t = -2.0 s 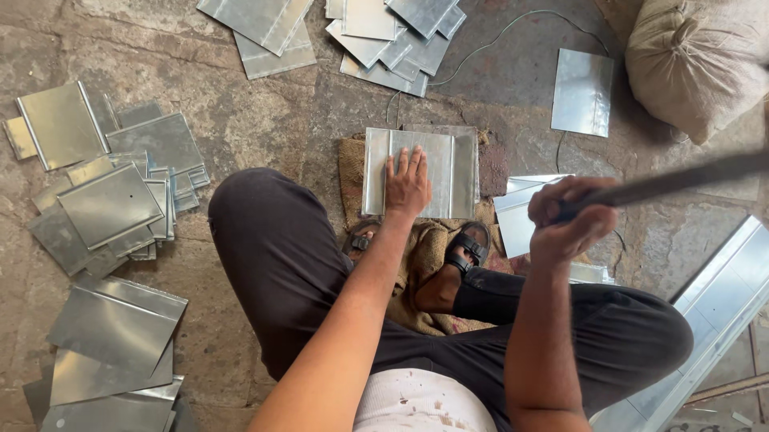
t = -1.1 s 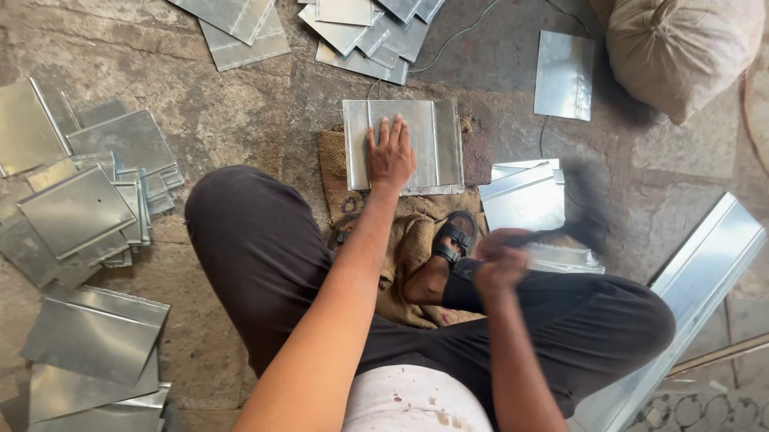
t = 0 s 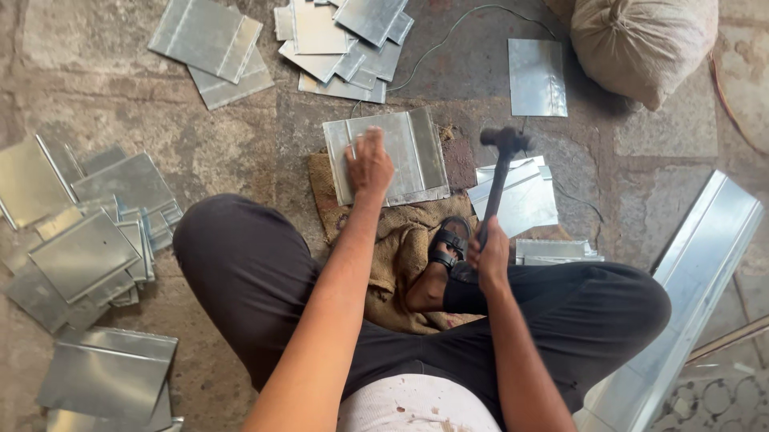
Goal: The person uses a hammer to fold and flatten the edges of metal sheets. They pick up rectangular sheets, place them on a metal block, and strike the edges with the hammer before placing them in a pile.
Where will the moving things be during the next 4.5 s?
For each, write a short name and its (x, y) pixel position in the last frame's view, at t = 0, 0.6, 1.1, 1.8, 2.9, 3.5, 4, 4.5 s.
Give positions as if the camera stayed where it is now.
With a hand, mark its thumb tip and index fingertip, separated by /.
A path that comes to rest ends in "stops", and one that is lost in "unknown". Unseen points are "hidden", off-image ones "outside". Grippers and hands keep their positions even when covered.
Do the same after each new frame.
dark steel hammer: (499, 182) (463, 196) (456, 189) (454, 192) (449, 193) (464, 173) (418, 200) (424, 202)
rectangular metal sheet with folded edges: (384, 157) (374, 149) (349, 144) (393, 163) (404, 163) (371, 157) stops
left hand: (382, 146)/(374, 118) (322, 152)/(298, 145) (319, 182)/(309, 174) (377, 169)/(380, 159) (464, 157)/(477, 134) (338, 160)/(310, 118) (375, 148)/(374, 136) (391, 163)/(389, 135)
right hand: (490, 220)/(473, 234) (461, 195)/(450, 214) (453, 195)/(441, 215) (454, 194)/(441, 217) (431, 196)/(434, 196) (461, 189)/(447, 200) (419, 220)/(426, 222) (429, 224)/(428, 243)

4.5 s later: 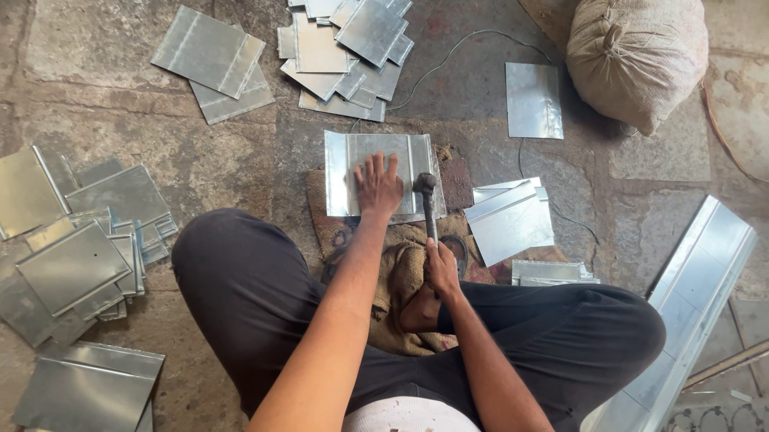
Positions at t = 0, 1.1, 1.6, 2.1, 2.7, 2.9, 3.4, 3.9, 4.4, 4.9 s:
dark steel hammer: (429, 216) (518, 207) (500, 183) (469, 195) (469, 171) (494, 169) (466, 174) (458, 188) (449, 208) (474, 196)
left hand: (396, 177)/(394, 150) (416, 176)/(408, 146) (418, 176)/(409, 146) (417, 185)/(410, 153) (414, 193)/(407, 161) (413, 195)/(405, 163) (413, 194)/(407, 162) (405, 192)/(407, 163) (403, 169)/(400, 143) (392, 174)/(398, 144)
right hand: (433, 237)/(432, 256) (495, 248)/(476, 256) (488, 212)/(473, 224) (470, 202)/(463, 218) (467, 202)/(454, 221) (487, 197)/(470, 209) (476, 191)/(465, 206) (464, 212)/(457, 235) (454, 232)/(451, 251) (473, 238)/(461, 253)

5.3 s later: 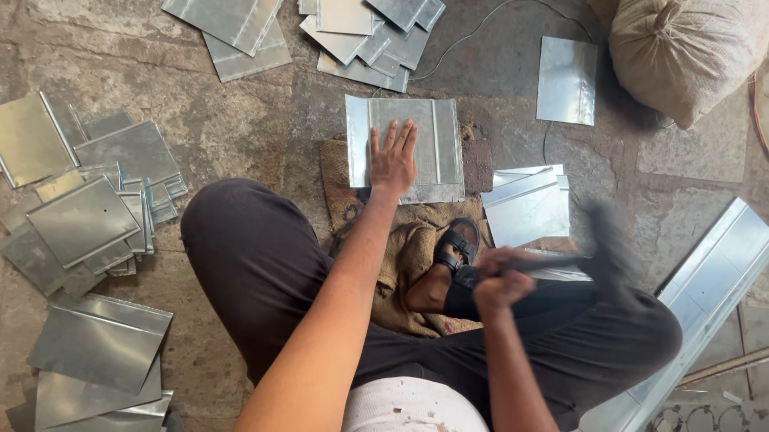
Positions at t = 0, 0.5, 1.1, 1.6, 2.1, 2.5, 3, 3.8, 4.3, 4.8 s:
dark steel hammer: (565, 263) (723, 288) (629, 196) (480, 189) (481, 204) (688, 178) (487, 168) (623, 170) (474, 174) (494, 187)
rectangular metal sheet with folded edges: (402, 142) (404, 141) (404, 141) (407, 141) (406, 141) (406, 143) (406, 142) (410, 153) stops
right hand: (531, 275)/(505, 260) (582, 289)/(556, 262) (563, 244)/(542, 236) (493, 224)/(479, 242) (490, 219)/(480, 233) (588, 234)/(560, 223) (499, 211)/(486, 228) (560, 227)/(535, 227) (490, 211)/(480, 229) (496, 213)/(488, 221)

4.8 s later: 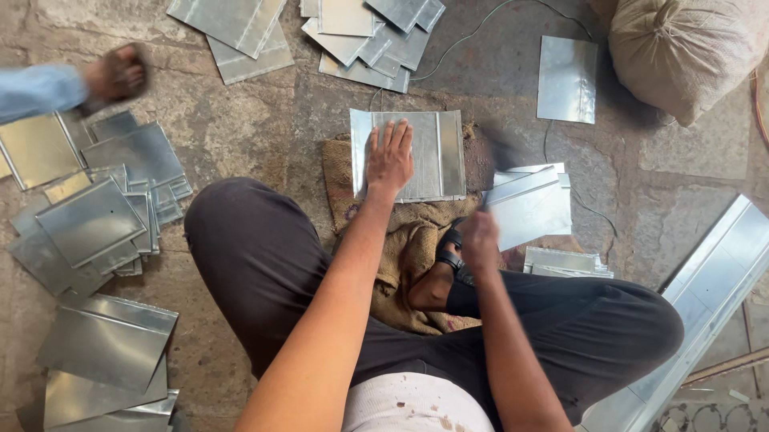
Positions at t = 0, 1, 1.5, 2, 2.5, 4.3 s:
dark steel hammer: (490, 182) (543, 197) (479, 197) (717, 261) (532, 140) (498, 187)
rectangular metal sheet with folded edges: (407, 155) (407, 164) (408, 164) (409, 164) (408, 164) (409, 177)
left hand: (410, 146)/(412, 118) (410, 159)/(411, 133) (411, 153)/(412, 134) (412, 151)/(406, 117) (410, 154)/(407, 120) (411, 165)/(409, 130)
right hand: (492, 208)/(484, 217) (533, 232)/(501, 240) (486, 224)/(483, 234) (579, 252)/(553, 225) (522, 202)/(504, 211) (492, 197)/(491, 194)

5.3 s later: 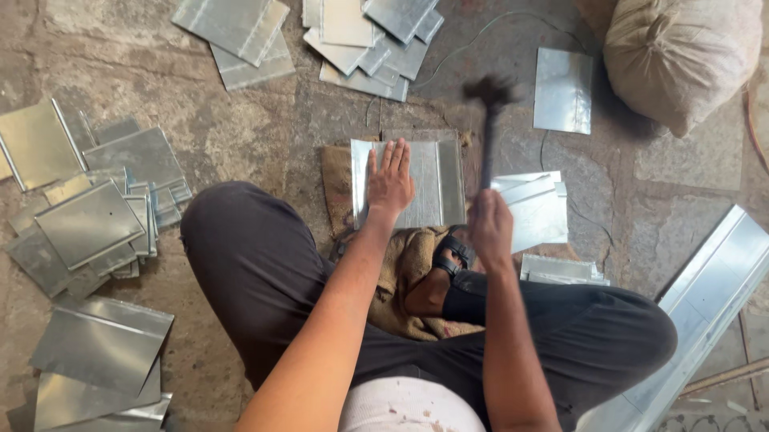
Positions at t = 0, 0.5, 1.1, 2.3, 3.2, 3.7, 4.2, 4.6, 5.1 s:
dark steel hammer: (488, 144) (448, 203) (449, 198) (439, 212) (445, 217) (442, 222) (486, 188) (468, 197) (467, 200)
rectangular metal sheet with folded edges: (407, 184) (405, 178) (402, 165) (394, 160) (394, 160) (393, 159) (394, 153) (394, 137) (413, 163)
left hand: (408, 172)/(408, 139) (410, 167)/(406, 133) (404, 150)/(402, 115) (396, 146)/(394, 113) (397, 140)/(394, 105) (397, 141)/(394, 108) (349, 117)/(320, 103) (354, 124)/(350, 117) (391, 174)/(392, 169)
right hand: (483, 199)/(471, 212) (464, 226)/(458, 237) (468, 226)/(461, 237) (446, 247)/(444, 260) (449, 256)/(444, 266) (458, 251)/(451, 263) (475, 207)/(466, 227) (454, 205)/(455, 220) (488, 200)/(452, 211)

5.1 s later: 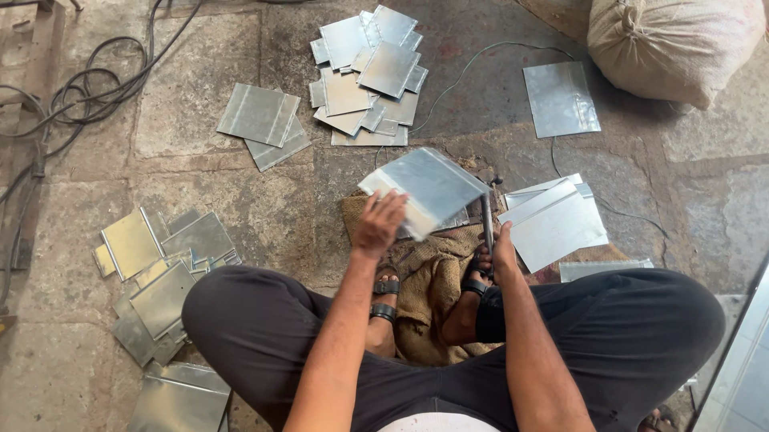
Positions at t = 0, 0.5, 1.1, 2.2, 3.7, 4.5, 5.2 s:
dark steel hammer: (487, 216) (486, 212) (486, 215) (479, 209) (544, 253) (472, 216) (474, 205)
rectangular metal sheet with folded edges: (423, 192) (388, 178) (389, 186) (410, 190) (413, 189) (412, 185) (412, 192)
left hand: (405, 206)/(405, 201) (386, 222)/(390, 200) (395, 216)/(399, 207) (419, 185)/(416, 160) (416, 181)/(413, 155) (417, 177)/(419, 152) (415, 184)/(414, 153)
right hand: (507, 212)/(476, 231) (501, 215)/(476, 234) (491, 215)/(471, 231) (480, 238)/(476, 254) (524, 272)/(514, 274) (492, 241)/(494, 259) (497, 237)/(490, 256)

